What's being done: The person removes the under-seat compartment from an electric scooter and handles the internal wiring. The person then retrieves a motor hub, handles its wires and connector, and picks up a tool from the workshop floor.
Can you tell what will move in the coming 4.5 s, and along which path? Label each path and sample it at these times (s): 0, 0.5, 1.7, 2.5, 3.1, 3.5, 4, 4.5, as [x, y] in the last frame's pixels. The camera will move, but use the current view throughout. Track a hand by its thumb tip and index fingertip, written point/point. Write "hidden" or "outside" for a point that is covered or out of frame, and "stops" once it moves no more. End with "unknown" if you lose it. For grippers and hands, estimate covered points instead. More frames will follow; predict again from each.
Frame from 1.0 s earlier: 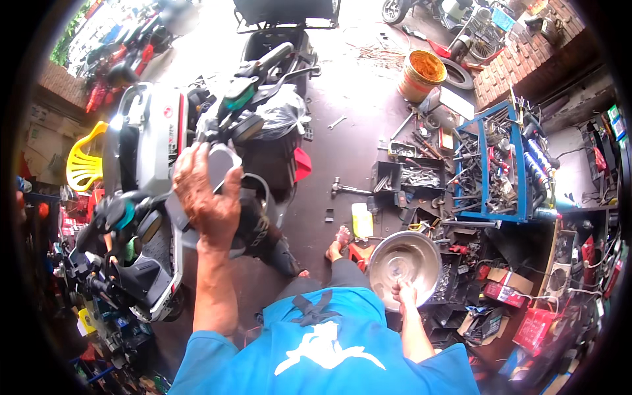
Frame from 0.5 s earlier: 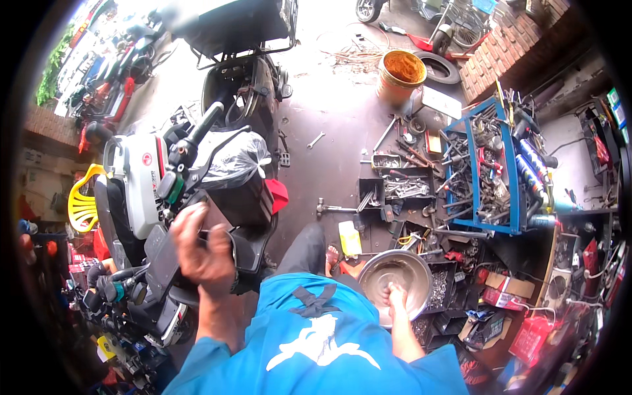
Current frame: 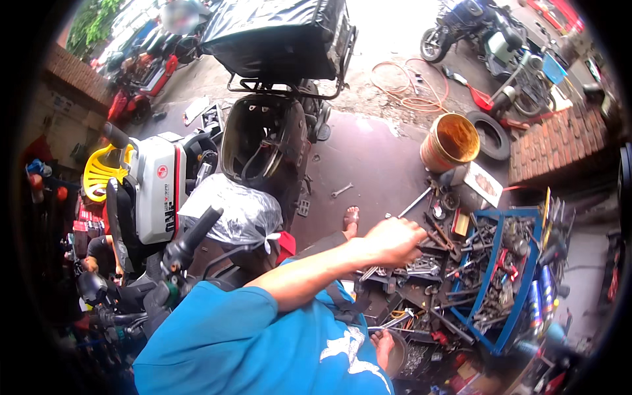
left hand: [416, 254]/[417, 238] [399, 140]/[394, 133] [352, 43]/[344, 32] [380, 98]/[372, 102] [395, 160]/[396, 165] [408, 172]/[411, 174] [411, 189]/[411, 193] [397, 206]/[398, 211]
right hand: [387, 329]/[383, 330] [441, 237]/[437, 238] [492, 152]/[492, 156] [427, 123]/[424, 125] [390, 107]/[391, 110] [340, 126]/[340, 130] [326, 142]/[325, 144] [320, 128]/[320, 129]

